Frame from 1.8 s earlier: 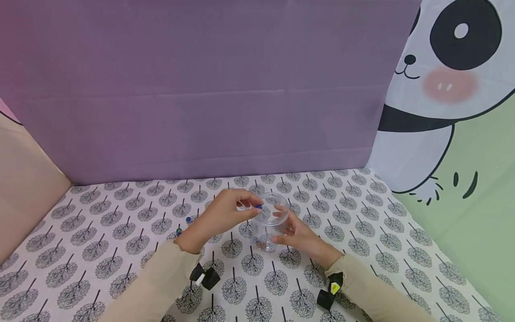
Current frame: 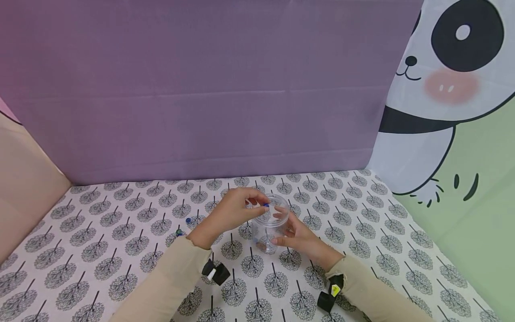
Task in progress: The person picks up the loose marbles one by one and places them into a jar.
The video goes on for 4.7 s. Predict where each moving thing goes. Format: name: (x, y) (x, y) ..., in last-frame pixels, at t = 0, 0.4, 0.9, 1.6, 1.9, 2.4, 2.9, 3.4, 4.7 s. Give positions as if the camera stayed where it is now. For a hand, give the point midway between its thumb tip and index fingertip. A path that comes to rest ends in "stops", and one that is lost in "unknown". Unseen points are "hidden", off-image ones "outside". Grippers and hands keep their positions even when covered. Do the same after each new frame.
left hand: (262, 205) (261, 205) (262, 205) (261, 208) (259, 210) (255, 212) (248, 215) (241, 219) (218, 232)

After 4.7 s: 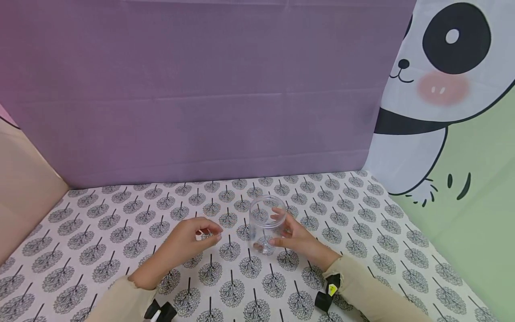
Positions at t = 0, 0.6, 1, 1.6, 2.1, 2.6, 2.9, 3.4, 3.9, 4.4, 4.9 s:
left hand: (216, 233) (204, 239) (198, 244) (185, 246) (178, 248) (173, 251) (172, 251) (172, 256) (171, 259) stops

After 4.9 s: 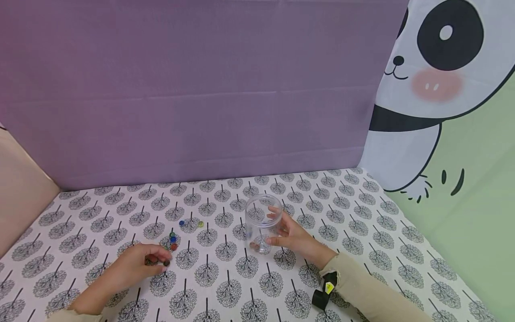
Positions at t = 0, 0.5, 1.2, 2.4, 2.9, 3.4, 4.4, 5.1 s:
dark brown marble: (166, 263) (167, 263) (168, 264) (175, 262) (180, 261) (186, 259) (203, 252) (216, 247)
left hand: (167, 262) (167, 262) (168, 262) (175, 259) (178, 259) (185, 255) (199, 251) (211, 245)

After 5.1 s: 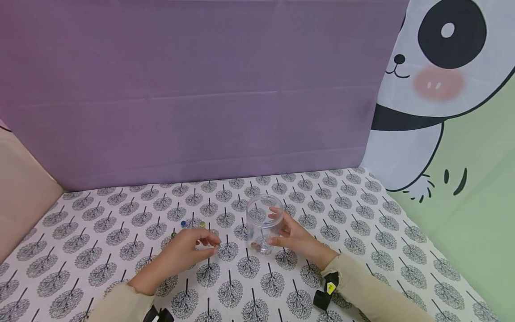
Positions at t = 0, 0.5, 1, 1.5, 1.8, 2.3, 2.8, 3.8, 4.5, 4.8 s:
dark brown marble: (217, 247) (226, 242) (235, 236) (243, 229) (245, 226) (245, 223) (247, 219) (256, 212) hidden hidden
left hand: (213, 245) (221, 241) (230, 235) (237, 229) (240, 227) (240, 223) (240, 218) (251, 211) stops

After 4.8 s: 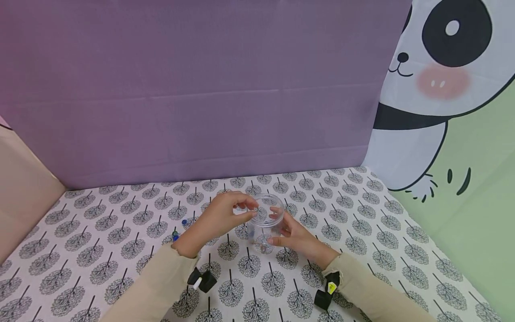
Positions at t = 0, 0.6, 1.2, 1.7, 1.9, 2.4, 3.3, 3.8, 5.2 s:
left hand: (250, 210) (246, 209) (241, 213) (235, 216) (231, 220) (223, 224) (206, 233) (198, 236) (174, 238)

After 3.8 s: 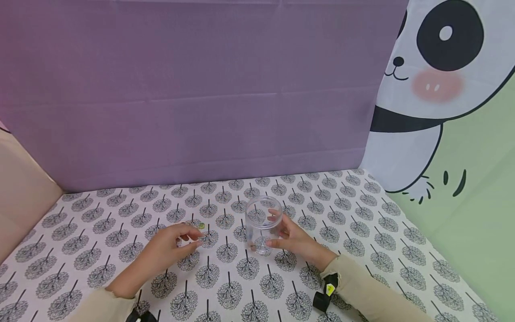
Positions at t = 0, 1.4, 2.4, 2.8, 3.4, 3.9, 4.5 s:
green marble: hidden hidden (167, 251) (168, 251) (174, 247) (185, 237) (203, 226)
left hand: (196, 239) (173, 240) (165, 251) (165, 250) (172, 244) (183, 236) (200, 225)

